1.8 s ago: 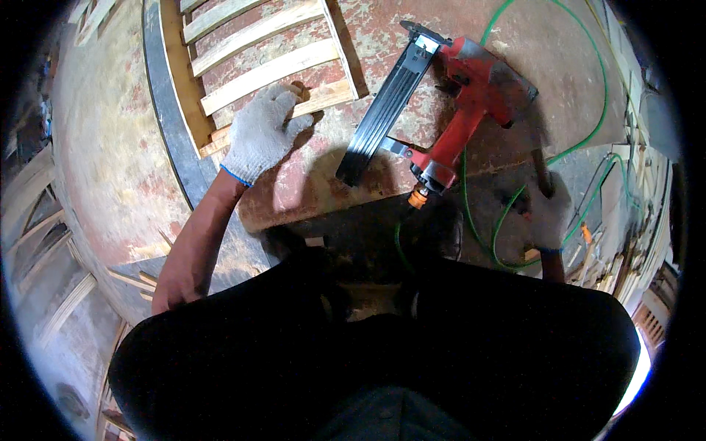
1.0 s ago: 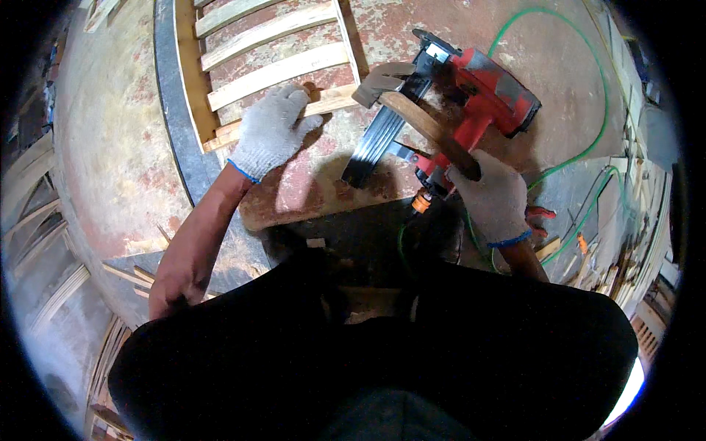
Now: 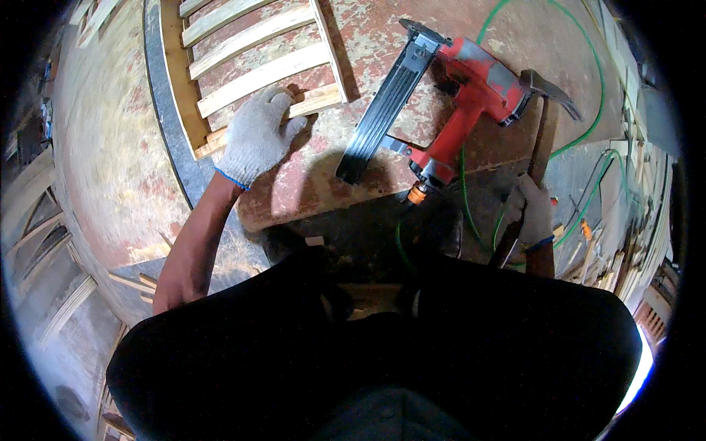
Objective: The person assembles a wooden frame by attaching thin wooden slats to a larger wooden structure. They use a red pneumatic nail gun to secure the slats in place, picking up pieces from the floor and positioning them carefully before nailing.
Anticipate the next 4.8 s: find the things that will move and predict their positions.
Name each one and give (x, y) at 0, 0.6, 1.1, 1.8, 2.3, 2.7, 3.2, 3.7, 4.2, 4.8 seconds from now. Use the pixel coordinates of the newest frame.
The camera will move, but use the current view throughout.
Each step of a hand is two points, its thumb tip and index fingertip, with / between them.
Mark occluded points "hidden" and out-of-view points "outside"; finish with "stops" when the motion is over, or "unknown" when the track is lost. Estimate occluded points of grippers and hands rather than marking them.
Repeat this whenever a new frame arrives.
slatted wooden frame: (249, 50) (251, 49) (252, 50) (250, 40) stops
red pneumatic nail gun: (452, 104) (452, 104) (452, 104) (452, 104) (456, 128) (451, 136) (445, 138) (435, 144) (431, 145) (447, 135)
wooden-handled claw hammer: (541, 154) (536, 149) (538, 150) (530, 138) stops
left hand: (301, 121)/(292, 101) (352, 106)/(324, 101) (353, 106)/(324, 104) (308, 122)/(293, 98) (288, 128)/(278, 97) (286, 125)/(279, 107) stops
right hand: (521, 175)/(520, 188) (514, 168)/(515, 176) (520, 170)/(518, 179) (462, 151)/(466, 135) (469, 127)/(465, 153) (465, 146)/(458, 166) (458, 150)/(459, 175) (435, 159)/(439, 176) (431, 163)/(433, 174) (457, 149)/(459, 173)

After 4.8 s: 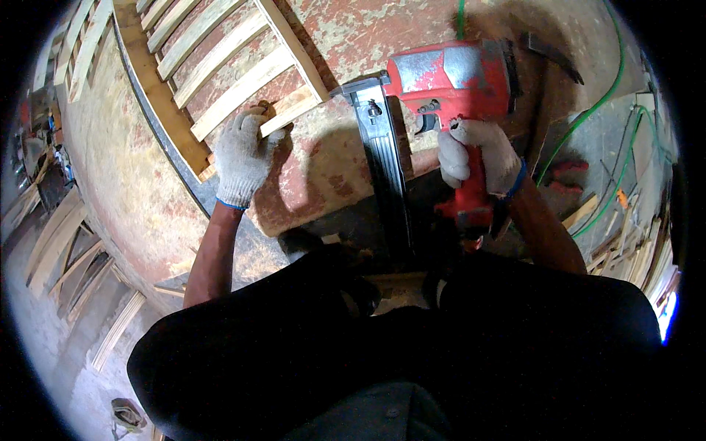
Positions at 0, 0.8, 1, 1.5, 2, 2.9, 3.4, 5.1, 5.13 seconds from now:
slatted wooden frame: (217, 55) (219, 59) (219, 60) (218, 60) (217, 61) (216, 63) (217, 66) (203, 72) (199, 82)
red pneumatic nail gun: (441, 117) (437, 103) (438, 102) (437, 102) (440, 104) (475, 89) (436, 104) (490, 82) (490, 82)
left hand: (278, 131)/(266, 120) (275, 131)/(265, 120) (278, 132)/(267, 121) (277, 133)/(265, 121) (277, 133)/(265, 122) (279, 133)/(265, 120) (280, 132)/(266, 118) (194, 154)/(197, 148) (196, 162)/(199, 157)
right hand: (457, 130)/(464, 156) (457, 104)/(470, 141) (454, 104)/(470, 137) (459, 106)/(465, 141) (461, 104)/(472, 136) (492, 85)/(486, 94) (457, 95)/(460, 120) (375, 187)/(368, 188) (376, 187)/(368, 188)

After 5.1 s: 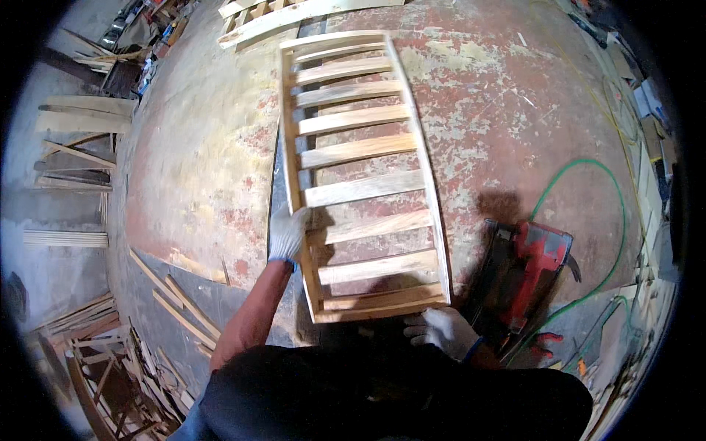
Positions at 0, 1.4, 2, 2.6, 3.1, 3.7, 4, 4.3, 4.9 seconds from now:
slatted wooden frame: (359, 157) (345, 198) (377, 175) (415, 188) stops
red pneumatic nail gun: (527, 270) (519, 259) (512, 268) (510, 261) (512, 257) (508, 258) (524, 252) stops
left hand: (307, 207)/(308, 204) (351, 265)/(339, 259) (389, 237)/(379, 229) (473, 169)/(491, 167) (474, 177)/(487, 178) stops
right hand: (427, 308)/(416, 307) (521, 269)/(523, 266) (519, 272)/(513, 280) (513, 274)/(503, 287) (515, 272)/(503, 283) (499, 272)/(489, 277) (462, 254)/(473, 249) (430, 214)/(442, 214) (429, 215)/(440, 214)

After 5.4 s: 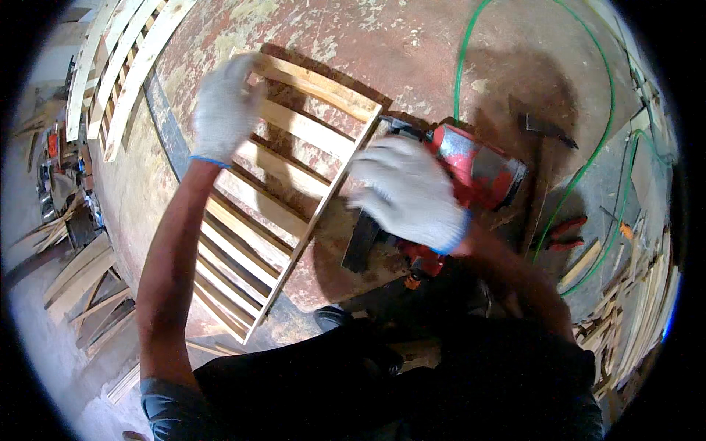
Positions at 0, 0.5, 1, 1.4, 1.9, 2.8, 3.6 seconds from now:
red pneumatic nail gun: (461, 179) (443, 183) (441, 187) stops
left hand: (260, 89)/(256, 60) (228, 125)/(214, 111) (228, 127)/(217, 118) stops
right hand: (361, 195)/(369, 179) (453, 203)/(448, 201) (460, 189)/(454, 210) (459, 191)/(453, 210) (459, 191)/(444, 200) (440, 195)/(439, 211) (442, 195)/(440, 208)

